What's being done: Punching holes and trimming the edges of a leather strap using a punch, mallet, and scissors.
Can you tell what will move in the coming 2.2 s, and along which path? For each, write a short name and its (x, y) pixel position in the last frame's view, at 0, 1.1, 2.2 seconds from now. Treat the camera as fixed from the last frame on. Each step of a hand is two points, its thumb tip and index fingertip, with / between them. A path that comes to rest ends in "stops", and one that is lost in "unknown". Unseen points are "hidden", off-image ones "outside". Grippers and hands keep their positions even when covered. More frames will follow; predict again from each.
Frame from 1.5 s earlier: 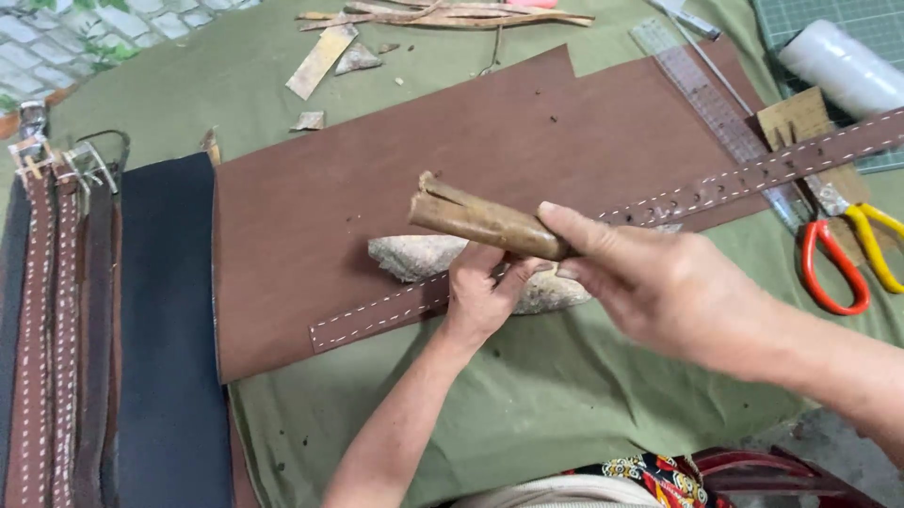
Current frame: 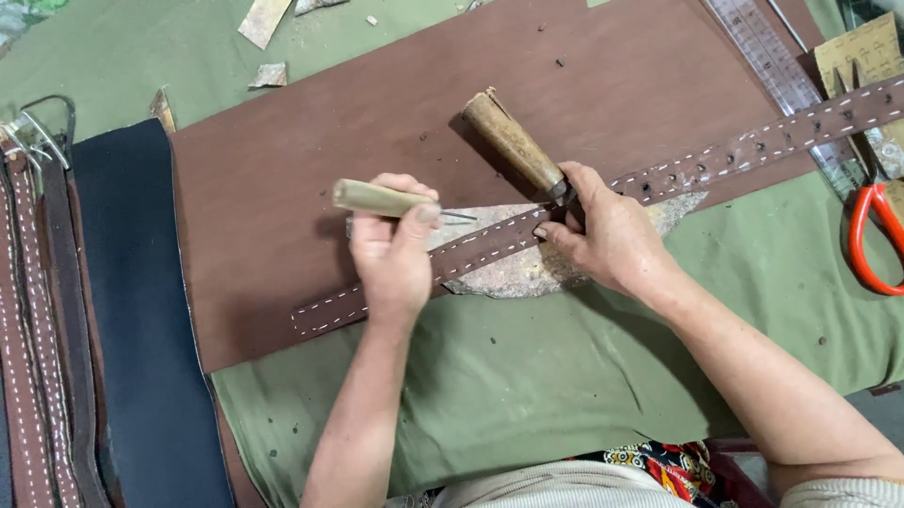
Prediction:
hole punch with pale handle: (400, 205) (464, 217) (471, 223)
left hand: (441, 205)/(417, 182) (496, 230)/(479, 191) (502, 237)/(493, 215)

